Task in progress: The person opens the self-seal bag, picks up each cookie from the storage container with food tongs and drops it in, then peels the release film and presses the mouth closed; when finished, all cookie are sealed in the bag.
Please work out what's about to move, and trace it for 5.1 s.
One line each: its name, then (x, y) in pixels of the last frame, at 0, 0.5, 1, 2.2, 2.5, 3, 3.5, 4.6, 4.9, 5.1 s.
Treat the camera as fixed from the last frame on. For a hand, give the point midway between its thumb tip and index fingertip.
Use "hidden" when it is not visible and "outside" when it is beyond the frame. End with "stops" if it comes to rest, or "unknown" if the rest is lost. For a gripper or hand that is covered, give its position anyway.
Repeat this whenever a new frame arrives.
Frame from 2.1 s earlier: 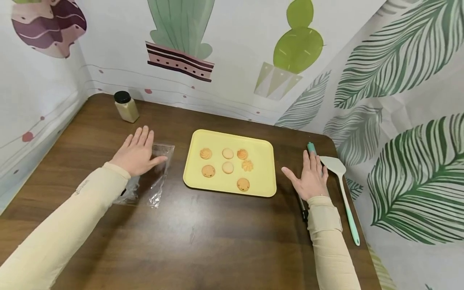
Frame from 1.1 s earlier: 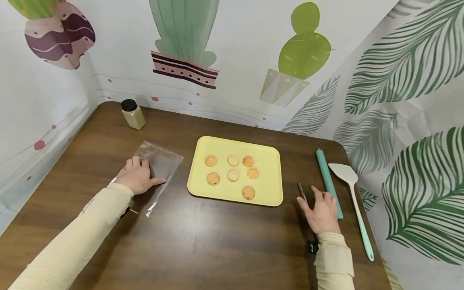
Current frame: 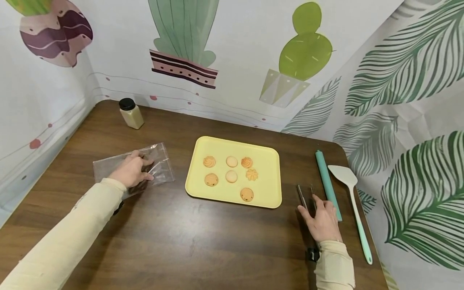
clear plastic self-seal bag: (135, 169) (135, 168) (138, 162) (145, 156) (146, 157) stops
metal food tongs: (307, 202) (308, 202) (309, 202) (318, 199) (313, 192) (315, 185) (316, 185) (294, 185) (286, 184) (283, 186)
left hand: (154, 169) (152, 169) (151, 160) (149, 153) (150, 154) stops
right hand: (310, 200) (310, 201) (312, 206) (319, 202) (314, 194) (315, 189) (313, 194) (296, 196) (290, 195) (288, 196)

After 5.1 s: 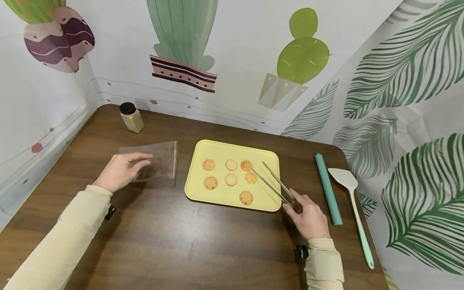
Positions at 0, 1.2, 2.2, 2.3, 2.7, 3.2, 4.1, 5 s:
metal food tongs: (277, 187) (274, 196) (249, 177) (241, 174) (224, 171) (207, 173) (194, 177) (184, 175)
flower-shaped cookie: (251, 178) (251, 178) (224, 158) (216, 157) (199, 157) (179, 159) (166, 168) (158, 167)
right hand: (288, 199) (284, 205) (261, 188) (255, 185) (238, 181) (220, 180) (206, 183) (197, 180)

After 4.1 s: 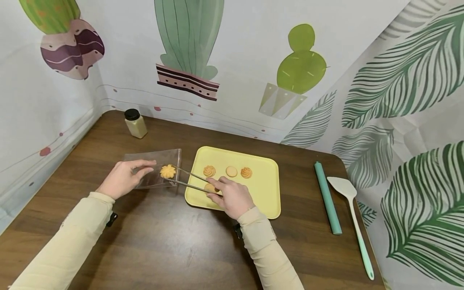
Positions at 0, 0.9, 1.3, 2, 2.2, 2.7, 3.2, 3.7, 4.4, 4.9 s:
metal food tongs: (194, 181) (186, 179) (183, 179) (179, 179) (179, 181) (184, 182) (212, 186) (243, 181) (235, 184) (232, 187)
flower-shaped cookie: (167, 172) (159, 171) (157, 171) (153, 172) (154, 177) stops
right hand: (207, 188) (197, 185) (195, 184) (191, 184) (191, 184) (197, 185) (225, 192) (254, 190) (245, 193) (243, 195)

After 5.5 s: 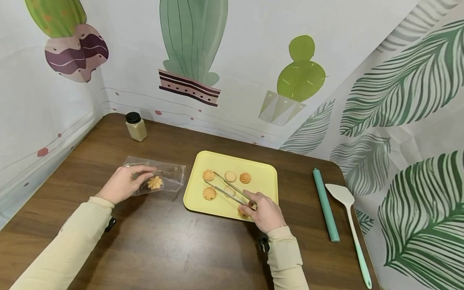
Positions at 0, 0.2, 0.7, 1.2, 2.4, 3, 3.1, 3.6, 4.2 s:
metal food tongs: (231, 192) (231, 191) (231, 191) (232, 191) (225, 188) (206, 189) (205, 188) (196, 186) (191, 186)
round swirl cookie: (209, 176) (209, 175) (209, 175) (209, 175) (201, 172) (181, 175) (179, 176) (171, 176) (165, 176)
right hand: (242, 200) (242, 200) (242, 199) (242, 198) (236, 196) (219, 195) (217, 195) (209, 193) (202, 193)

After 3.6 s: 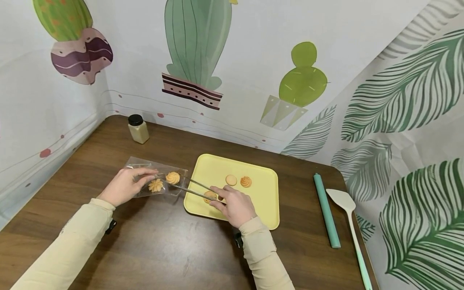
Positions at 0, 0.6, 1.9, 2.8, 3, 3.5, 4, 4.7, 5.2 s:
metal food tongs: (197, 189) (192, 189) (176, 188) (176, 188) (180, 190) (204, 198) (233, 201) (243, 210) (238, 209)
round swirl cookie: (173, 178) (166, 178) (153, 181) (151, 182) stops
right hand: (210, 196) (203, 196) (186, 191) (186, 192) (191, 194) (210, 202) (246, 209) (254, 217) (250, 217)

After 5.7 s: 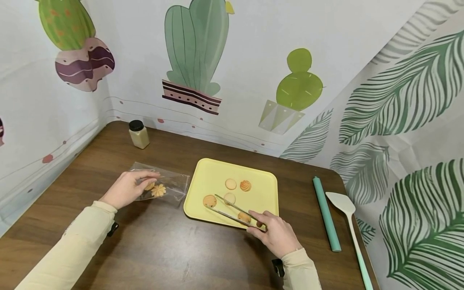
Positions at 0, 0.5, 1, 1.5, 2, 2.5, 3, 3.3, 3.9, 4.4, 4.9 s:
metal food tongs: (236, 213) (235, 214) (234, 214) (235, 213) (236, 210) (233, 205) (226, 203) (221, 202) (213, 200) (207, 198) (203, 198)
round chocolate chip cookie: (210, 201) (209, 201) (209, 201) (210, 199) (211, 195) (207, 190) (199, 188) (194, 188) (184, 188) (179, 187) (175, 186)
right hand: (249, 221) (248, 222) (248, 223) (249, 221) (250, 218) (246, 214) (238, 212) (234, 211) (224, 208) (219, 205) (215, 205)

